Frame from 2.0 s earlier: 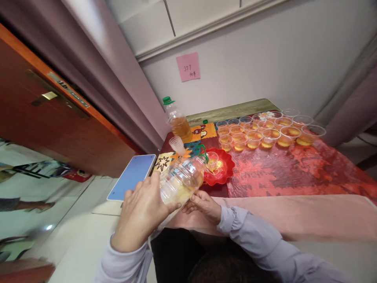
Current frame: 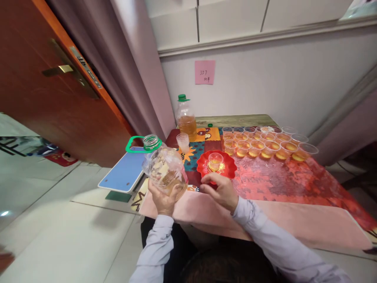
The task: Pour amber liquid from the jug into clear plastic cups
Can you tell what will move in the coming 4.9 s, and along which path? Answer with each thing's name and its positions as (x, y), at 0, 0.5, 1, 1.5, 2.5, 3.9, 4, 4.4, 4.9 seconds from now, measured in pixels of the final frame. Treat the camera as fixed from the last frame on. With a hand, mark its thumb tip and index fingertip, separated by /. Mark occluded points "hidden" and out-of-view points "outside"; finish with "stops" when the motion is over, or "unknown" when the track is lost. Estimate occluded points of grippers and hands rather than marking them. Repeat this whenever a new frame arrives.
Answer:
clear plastic cup: (215, 162) (216, 162) (227, 154) (308, 166) (311, 161) (316, 164) stops
clear plastic cup: (183, 141) (183, 141) (183, 141) (183, 141) (183, 141) (183, 140) (183, 140) (201, 130) (215, 161)
right hand: (200, 184)/(202, 183) (210, 164)/(218, 154) (219, 157)/(226, 150) (300, 161)/(318, 160) (303, 153)/(332, 153) (185, 141)/(185, 141) (185, 141)/(185, 140) (206, 135)/(206, 136) (218, 163)/(216, 159)

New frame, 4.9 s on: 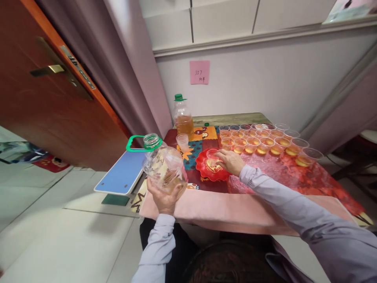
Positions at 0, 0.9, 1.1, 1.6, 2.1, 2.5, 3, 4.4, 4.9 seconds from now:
open clear jug with green handle: (164, 167) (175, 178) (174, 177) (176, 173) (179, 170) (179, 170) (178, 168) (181, 166) (182, 166)
left hand: (179, 183)/(149, 176) (177, 187)/(164, 162) (177, 186)/(165, 161) (180, 180)/(170, 156) (182, 178)/(174, 152) (183, 176)/(172, 151) (184, 174)/(173, 150) (188, 171)/(178, 147) (189, 170)/(179, 147)
right hand: (217, 160)/(215, 156) (185, 189)/(178, 178) (188, 183)/(176, 181) (191, 177)/(180, 183) (193, 174)/(180, 180) (194, 173)/(182, 181) (195, 172)/(182, 178) (197, 170)/(184, 178) (197, 170)/(184, 178)

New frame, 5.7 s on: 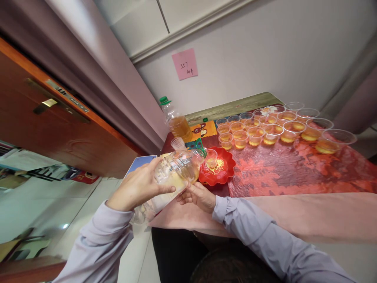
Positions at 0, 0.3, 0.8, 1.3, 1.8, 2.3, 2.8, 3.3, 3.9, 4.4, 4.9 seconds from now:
open clear jug with green handle: (171, 180) (171, 180) (171, 180) (170, 180) (170, 179) (170, 179) (171, 179) (171, 178) (158, 182) (160, 179) (161, 180)
left hand: (176, 184)/(168, 158) (176, 185)/(168, 158) (175, 185)/(167, 159) (175, 185)/(166, 159) (174, 185)/(166, 159) (174, 185)/(165, 159) (175, 186)/(166, 158) (174, 187)/(162, 157) (170, 191)/(150, 187) (172, 193)/(152, 186) (172, 192)/(153, 186)
right hand: (185, 183)/(177, 188) (186, 183)/(178, 190) (186, 183)/(177, 189) (186, 183)/(177, 190) (186, 183)/(177, 190) (186, 183)/(178, 189) (186, 183)/(178, 189) (186, 183)/(179, 186) (186, 186)/(184, 184) (204, 163)/(208, 151) (208, 165)/(209, 152)

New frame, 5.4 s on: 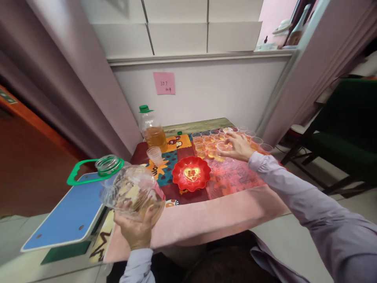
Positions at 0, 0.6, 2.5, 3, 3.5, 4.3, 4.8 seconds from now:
open clear jug with green handle: (131, 191) (130, 191) (138, 192) (135, 192) (142, 192) (153, 190) (157, 199)
clear plastic cup: (223, 150) (251, 153) stops
clear plastic cup: (154, 155) (154, 155) (157, 159) (151, 141) (189, 169) stops
right hand: (218, 153)/(224, 147) (246, 152)/(252, 147) (158, 155)/(159, 157) (157, 142)/(157, 142) (195, 170)/(192, 170) (180, 190)/(177, 188) (181, 194)/(172, 191)

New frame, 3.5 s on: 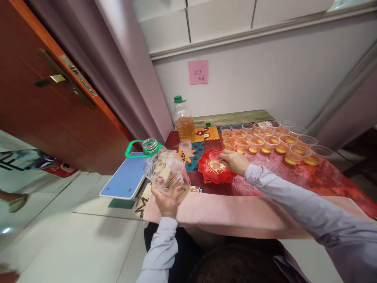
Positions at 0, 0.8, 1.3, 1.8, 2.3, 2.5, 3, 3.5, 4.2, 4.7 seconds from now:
open clear jug with green handle: (172, 172) (181, 172) (184, 180) (184, 176) (184, 174) stops
right hand: (220, 161)/(218, 161) (204, 177)/(202, 175) (205, 181)/(196, 177) (206, 178)/(196, 180) stops

